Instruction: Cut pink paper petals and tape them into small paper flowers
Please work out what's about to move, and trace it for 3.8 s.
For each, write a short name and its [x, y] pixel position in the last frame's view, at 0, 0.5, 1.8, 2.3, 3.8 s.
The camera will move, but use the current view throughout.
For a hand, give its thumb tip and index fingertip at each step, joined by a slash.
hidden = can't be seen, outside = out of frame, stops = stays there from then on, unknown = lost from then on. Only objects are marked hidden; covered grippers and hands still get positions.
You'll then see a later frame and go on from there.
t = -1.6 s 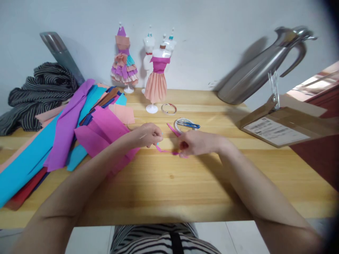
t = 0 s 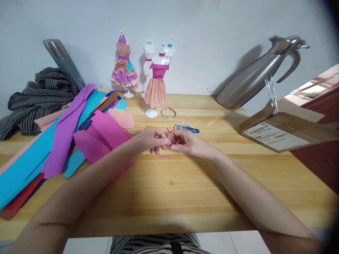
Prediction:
twisted pink paper petal pair: [169, 143] [168, 138] [169, 135] [164, 136] [156, 140]
left hand: [169, 142]/[166, 146] [165, 136]/[162, 141] [169, 138]/[165, 139] [164, 134]/[164, 138] unknown
right hand: [168, 150]/[170, 145] [172, 140]/[173, 140] [170, 136]/[172, 132] [163, 134]/[165, 133] [162, 132]/[156, 133]

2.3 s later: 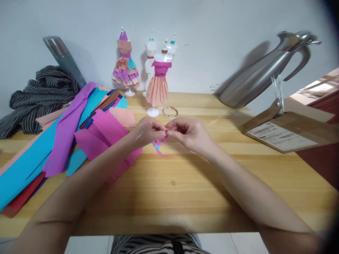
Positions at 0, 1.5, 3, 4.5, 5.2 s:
twisted pink paper petal pair: [166, 135] [157, 140] [159, 171] stops
right hand: [165, 134]/[166, 133] [164, 132]/[158, 133] [184, 129]/[183, 129] [173, 129]/[174, 130] [171, 133]/[173, 137]

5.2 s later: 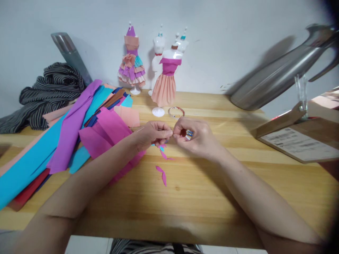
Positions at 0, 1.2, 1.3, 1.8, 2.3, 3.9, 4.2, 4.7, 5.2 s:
blue thread snips: [189, 133] [197, 137] stops
left hand: [174, 132]/[168, 136] [149, 135]/[151, 138] [148, 138]/[153, 141] [149, 141]/[155, 147] [150, 141]/[150, 144] unknown
right hand: [178, 135]/[180, 139] [160, 140]/[161, 142] [160, 140]/[161, 142] [160, 140]/[160, 142] [163, 139]/[162, 141] [164, 139]/[163, 140] [164, 139]/[164, 140] [164, 141]/[160, 139] [164, 138]/[160, 139]

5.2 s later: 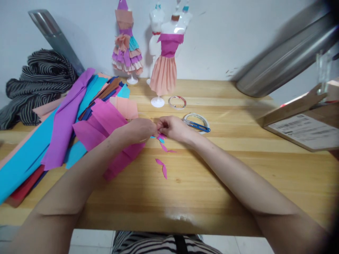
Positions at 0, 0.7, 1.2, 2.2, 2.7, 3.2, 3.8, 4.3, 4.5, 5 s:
pink paper petal strip: [166, 150] [166, 150] [166, 150] [166, 150] [166, 150] [166, 150] [167, 143] [167, 127] [167, 127] [161, 132]
left hand: [145, 133]/[150, 139] [144, 133]/[152, 139] [147, 132]/[153, 138] [147, 133]/[155, 139] [142, 131]/[150, 137] [147, 133]/[145, 137] [157, 136]/[159, 138] [168, 126]/[161, 131] [167, 126]/[161, 132] [159, 135]/[152, 138]
right hand: [164, 130]/[159, 131] [164, 131]/[160, 133] [164, 131]/[159, 133] [165, 130]/[159, 133] [164, 130]/[158, 132] [168, 134]/[165, 135] [170, 146]/[173, 147] [169, 132]/[170, 132] [171, 132]/[171, 133] [173, 139]/[176, 141]

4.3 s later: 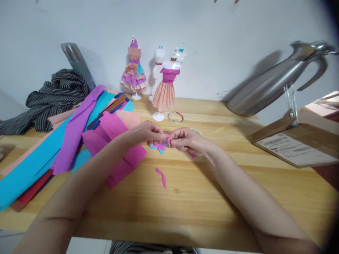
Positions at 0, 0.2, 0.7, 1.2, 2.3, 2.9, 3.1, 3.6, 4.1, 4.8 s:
pink paper petal strip: [167, 139] [168, 139] [162, 143] [160, 142] [160, 143] [160, 143] [161, 143] [160, 143] [162, 140] [164, 140]
left hand: [168, 138]/[163, 142] [168, 138]/[162, 143] [160, 146]/[153, 148] [154, 143]/[150, 146] [154, 144]/[150, 146] [154, 143]/[150, 144] [153, 144]/[150, 144] [154, 143]/[151, 145] [159, 142]/[153, 143] [165, 141]/[159, 145]
right hand: [169, 143]/[171, 144] [171, 143]/[171, 144] [172, 150]/[176, 152] [169, 146]/[168, 150] [167, 147]/[164, 150] [167, 152]/[163, 155] [167, 149]/[163, 152] [167, 150]/[164, 152] [163, 143]/[166, 144] [168, 143]/[165, 142]

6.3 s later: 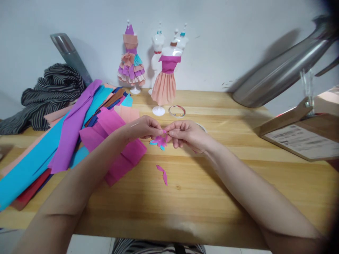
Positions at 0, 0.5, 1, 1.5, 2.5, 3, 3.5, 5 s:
pink paper petal strip: [165, 132] [165, 135] [164, 130] [161, 127] [159, 137] stops
left hand: [166, 134]/[159, 138] [167, 135]/[161, 139] [166, 138]/[159, 142] [162, 133]/[159, 137] [157, 137]/[157, 138] [157, 142]/[150, 145] [158, 142]/[151, 144] [155, 139]/[153, 143]
right hand: [167, 134]/[165, 133] [164, 137]/[168, 135] [163, 136]/[169, 134] [164, 131]/[166, 132] [159, 139]/[160, 142] [161, 141]/[160, 143] [167, 138]/[164, 141] [167, 141]/[163, 144]

